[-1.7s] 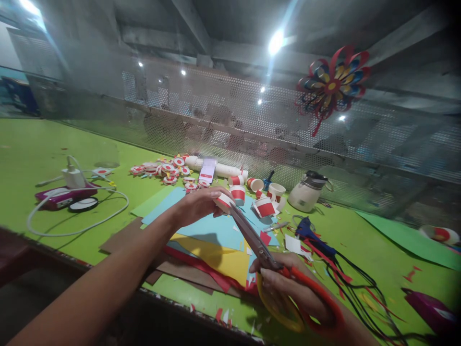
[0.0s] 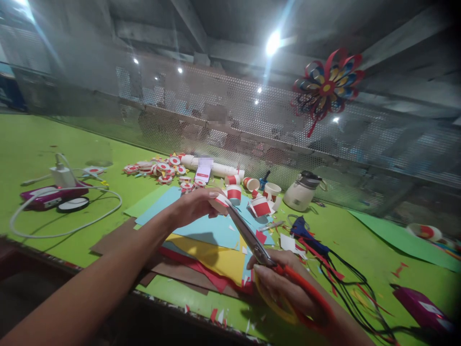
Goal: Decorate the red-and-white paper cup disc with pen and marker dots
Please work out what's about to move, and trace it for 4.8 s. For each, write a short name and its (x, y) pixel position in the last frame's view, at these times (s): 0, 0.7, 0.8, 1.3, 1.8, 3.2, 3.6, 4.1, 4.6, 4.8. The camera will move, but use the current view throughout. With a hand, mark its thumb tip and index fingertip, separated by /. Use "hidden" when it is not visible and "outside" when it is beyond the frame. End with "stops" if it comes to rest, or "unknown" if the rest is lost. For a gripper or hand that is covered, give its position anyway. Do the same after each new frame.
red-and-white paper cup disc: (220, 204) (220, 202) (217, 199) (224, 196) (224, 191) (227, 196) stops
large scissors with red and yellow handles: (265, 259) (264, 258) (264, 257) (265, 255) (268, 256) (265, 249) (266, 249) (266, 248) stops
left hand: (218, 195)/(226, 206) (218, 193)/(224, 203) (216, 189)/(223, 199) (221, 205)/(233, 187) (227, 205)/(228, 178) (229, 203)/(237, 179) (230, 204)/(237, 178) (230, 203)/(236, 177) (228, 204)/(237, 180) (228, 205)/(237, 181)
right hand: (255, 267)/(265, 286) (253, 267)/(252, 276) (253, 269)/(249, 273) (256, 264)/(251, 270) (259, 253)/(251, 253) (272, 257)/(257, 243) (269, 256)/(258, 241) (270, 254)/(259, 238) (279, 254)/(263, 234) (280, 253)/(264, 234)

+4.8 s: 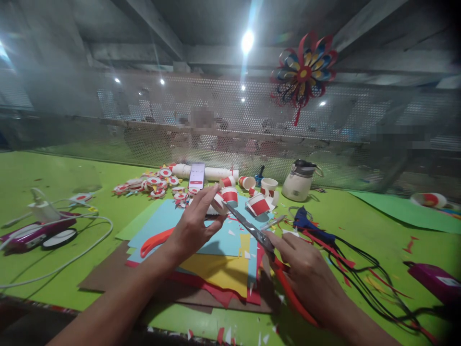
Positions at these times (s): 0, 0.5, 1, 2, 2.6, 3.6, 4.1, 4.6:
large scissors with red and yellow handles: (268, 247) (271, 249) (277, 249) (277, 231) (273, 247) (264, 244) (265, 246) (268, 247)
left hand: (220, 211)/(223, 185) (222, 214)/(225, 187) (222, 218)/(225, 193) (222, 224)/(226, 196) (218, 213)/(217, 186) (222, 217)/(219, 193) (222, 216)/(221, 192) (223, 215)/(220, 189)
right hand: (282, 253)/(263, 235) (281, 253)/(263, 239) (269, 251)/(265, 258) (269, 241)/(264, 238) (265, 249)/(260, 240) (280, 254)/(265, 232) (281, 257)/(263, 235) (286, 259)/(266, 234)

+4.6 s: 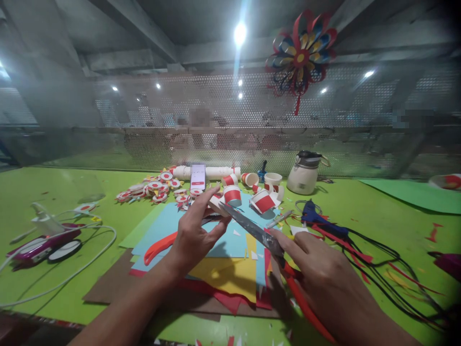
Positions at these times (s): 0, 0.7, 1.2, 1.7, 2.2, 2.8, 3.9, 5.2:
large scissors with red and yellow handles: (274, 248) (275, 248) (274, 249) (274, 249) (274, 248) (275, 248) (276, 247) (294, 256)
left hand: (224, 216)/(218, 190) (224, 216)/(219, 190) (224, 216)/(218, 190) (225, 215)/(220, 189) (222, 215)/(218, 188) (223, 215)/(222, 188) (220, 214)/(222, 189) (206, 221)/(220, 194)
right hand: (295, 260)/(271, 234) (296, 256)/(273, 232) (293, 257)/(270, 234) (294, 258)/(271, 237) (290, 260)/(269, 236) (296, 258)/(274, 239) (292, 256)/(273, 236) (282, 272)/(287, 282)

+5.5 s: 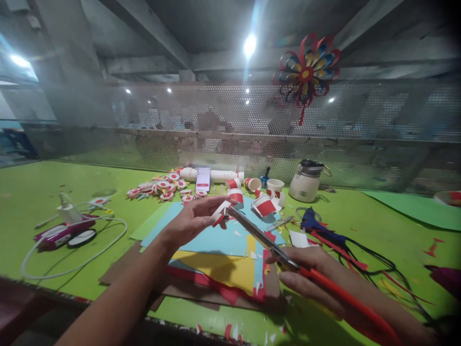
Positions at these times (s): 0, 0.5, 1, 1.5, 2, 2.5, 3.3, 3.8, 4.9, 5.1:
large scissors with red and yellow handles: (287, 260) (285, 259) (285, 259) (285, 259) (285, 258) (279, 260) stops
left hand: (216, 222)/(232, 200) (220, 222)/(233, 202) (219, 221)/(233, 202) (220, 221)/(233, 202) (218, 219)/(230, 202) (216, 211)/(227, 195) (220, 215)/(230, 199) stops
right hand: (275, 274)/(286, 289) (277, 272)/(282, 296) (273, 274)/(280, 287) (274, 272)/(284, 288) (274, 271)/(277, 282) (266, 270)/(271, 285) (264, 269)/(270, 287) (266, 270)/(273, 294) (263, 269)/(269, 289) (263, 269)/(271, 289)

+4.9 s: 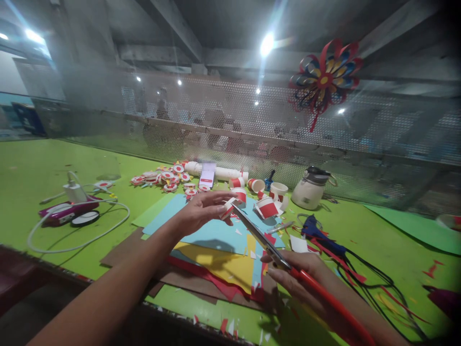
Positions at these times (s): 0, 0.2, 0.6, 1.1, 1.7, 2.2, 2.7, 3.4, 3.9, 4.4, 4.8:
red-and-white paper cup disc: (228, 209) (228, 208) (230, 209) (228, 205) (230, 209) (229, 212) (228, 210) (224, 202) (234, 210) (240, 216) (247, 215)
large scissors with red and yellow handles: (282, 262) (282, 263) (282, 264) (284, 257) (284, 265) (283, 268) (285, 261) (290, 241) (286, 234) (284, 232) (286, 220)
left hand: (227, 211)/(238, 198) (227, 211)/(238, 198) (228, 212)/(238, 200) (222, 209)/(232, 194) (225, 216)/(241, 198) (223, 215)/(239, 200) (223, 214)/(238, 199) (217, 193)/(232, 192) (230, 222)/(241, 200) (237, 234)/(246, 208) (244, 232)/(249, 204)
right hand: (268, 269)/(270, 289) (267, 269)/(271, 289) (266, 265)/(276, 284) (270, 257)/(272, 271) (269, 271)/(281, 289) (269, 275)/(276, 293) (273, 265)/(277, 286) (282, 249)/(270, 243) (275, 239)/(271, 235) (273, 239)/(270, 243) (270, 224)/(271, 239)

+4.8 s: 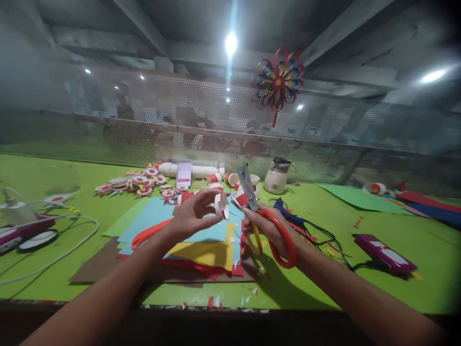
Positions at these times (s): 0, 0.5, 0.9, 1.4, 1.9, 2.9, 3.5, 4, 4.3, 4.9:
red-and-white paper cup disc: (222, 205) (230, 208) (229, 218) (217, 209) (201, 196) (206, 202) stops
large scissors with red and yellow handles: (254, 203) (244, 200) (236, 205) (250, 202) (239, 235) (241, 235) (241, 235) (240, 235) (241, 235) (241, 239)
left hand: (221, 220)/(223, 195) (227, 227)/(228, 196) (224, 208)/(237, 206) (210, 206)/(221, 196) (196, 191)/(206, 187) (201, 200)/(213, 191) (201, 200)/(213, 192) (201, 199)/(212, 191) (200, 198)/(210, 191) (203, 200)/(212, 192)
right hand: (241, 208)/(245, 221) (232, 214)/(230, 205) (241, 214)/(229, 198) (243, 211)/(240, 203) (230, 235)/(238, 256) (245, 230)/(232, 248) (245, 229)/(233, 249) (244, 226)/(231, 250) (246, 229)/(241, 264) (231, 240)/(234, 260)

